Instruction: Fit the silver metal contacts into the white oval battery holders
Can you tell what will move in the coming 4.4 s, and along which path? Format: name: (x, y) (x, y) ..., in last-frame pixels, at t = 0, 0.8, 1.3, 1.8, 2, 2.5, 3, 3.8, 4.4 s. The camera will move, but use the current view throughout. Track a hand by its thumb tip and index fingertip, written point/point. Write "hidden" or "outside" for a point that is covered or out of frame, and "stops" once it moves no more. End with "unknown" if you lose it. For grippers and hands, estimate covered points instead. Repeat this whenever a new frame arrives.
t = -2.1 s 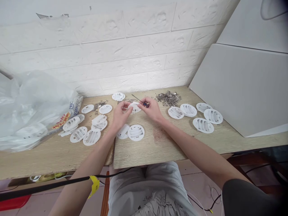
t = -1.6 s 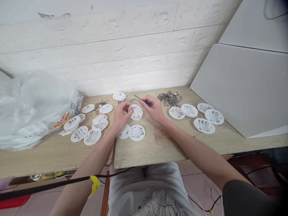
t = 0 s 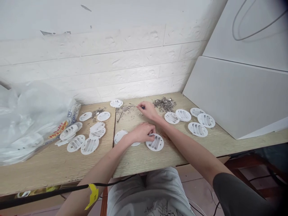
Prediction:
white oval battery holder: (155, 142) (156, 141) (156, 140) (150, 121) (149, 120) (185, 113) (188, 113) stops
white oval battery holder: (135, 143) (135, 143) (135, 143) (135, 143) (135, 143) (135, 143) (133, 140) (143, 128) (138, 117)
small screwdriver: (138, 106) (128, 108) (130, 106) (148, 106) (155, 114) (196, 109) (202, 108) (160, 107) (141, 106)
left hand: (153, 138)/(153, 136) (153, 138)/(153, 136) (153, 136)/(152, 135) (146, 118)/(145, 119) (145, 117)/(144, 117) (143, 128)/(145, 126) (136, 136)/(140, 135) (145, 122)/(144, 120) (138, 115)/(137, 111)
right hand: (138, 107)/(136, 107) (129, 108)/(131, 109) (131, 106)/(134, 109) (147, 108)/(147, 111) (154, 117)/(154, 119) (188, 115)/(191, 114) (197, 112)/(196, 114) (162, 109)/(161, 111) (139, 108)/(141, 110)

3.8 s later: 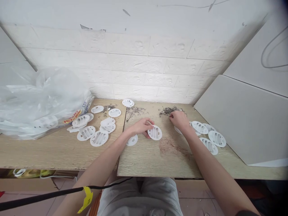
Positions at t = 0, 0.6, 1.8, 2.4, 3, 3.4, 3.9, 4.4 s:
white oval battery holder: (154, 133) (151, 121) (147, 115) (148, 117) (150, 118) (148, 118) stops
small screwdriver: (171, 115) (154, 111) (155, 112) (157, 112) (157, 112) (154, 114) (155, 115) (154, 117)
left hand: (157, 128)/(155, 125) (150, 119)/(150, 114) (148, 117)/(147, 114) (152, 117)/(146, 113) (151, 119)/(150, 116) (148, 118)/(150, 118) stops
right hand: (173, 118)/(171, 120) (152, 112)/(153, 114) (153, 118)/(152, 116) (154, 116)/(154, 115) (154, 117)/(153, 116) (153, 119)/(152, 118) stops

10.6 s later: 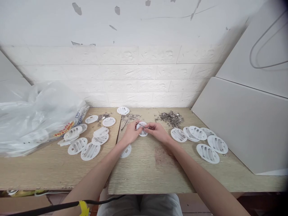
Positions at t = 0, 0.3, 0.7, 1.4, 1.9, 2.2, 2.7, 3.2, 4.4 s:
small screwdriver: (145, 127) (145, 127) (145, 127) (145, 128) (147, 121) (148, 119) (146, 122) (146, 124) (146, 124)
right hand: (144, 130)/(143, 130) (144, 130)/(143, 131) (144, 129)/(143, 131) (144, 130)/(143, 132) (146, 125)/(146, 125) (146, 125)/(147, 125) (145, 126)/(146, 125) (146, 129)/(145, 129) (146, 129)/(145, 129)

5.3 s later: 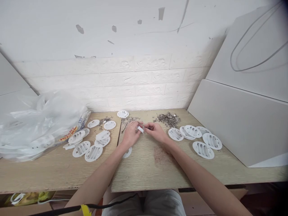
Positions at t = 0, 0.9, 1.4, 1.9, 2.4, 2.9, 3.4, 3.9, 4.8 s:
small screwdriver: (145, 126) (145, 125) (152, 117) (146, 123) stops
left hand: (139, 129)/(143, 128) (140, 129)/(144, 128) (141, 127)/(143, 123) (145, 127)/(146, 127) (146, 127)/(145, 128) (144, 127)/(144, 128) (144, 127)/(144, 128) (145, 129)/(143, 129) (143, 125)/(145, 126)
right hand: (144, 129)/(142, 130) (143, 129)/(144, 131) (147, 123)/(147, 120) (146, 125)/(144, 125) (144, 127)/(144, 127) (142, 127)/(143, 128) (143, 128)/(144, 128) (143, 129)/(144, 129) (145, 126)/(144, 126)

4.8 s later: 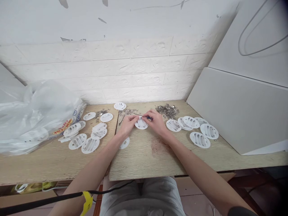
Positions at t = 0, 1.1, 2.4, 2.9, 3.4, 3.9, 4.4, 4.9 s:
small screwdriver: (144, 116) (149, 108) (142, 115) (142, 116) (143, 114) (148, 108) (145, 113) (143, 116)

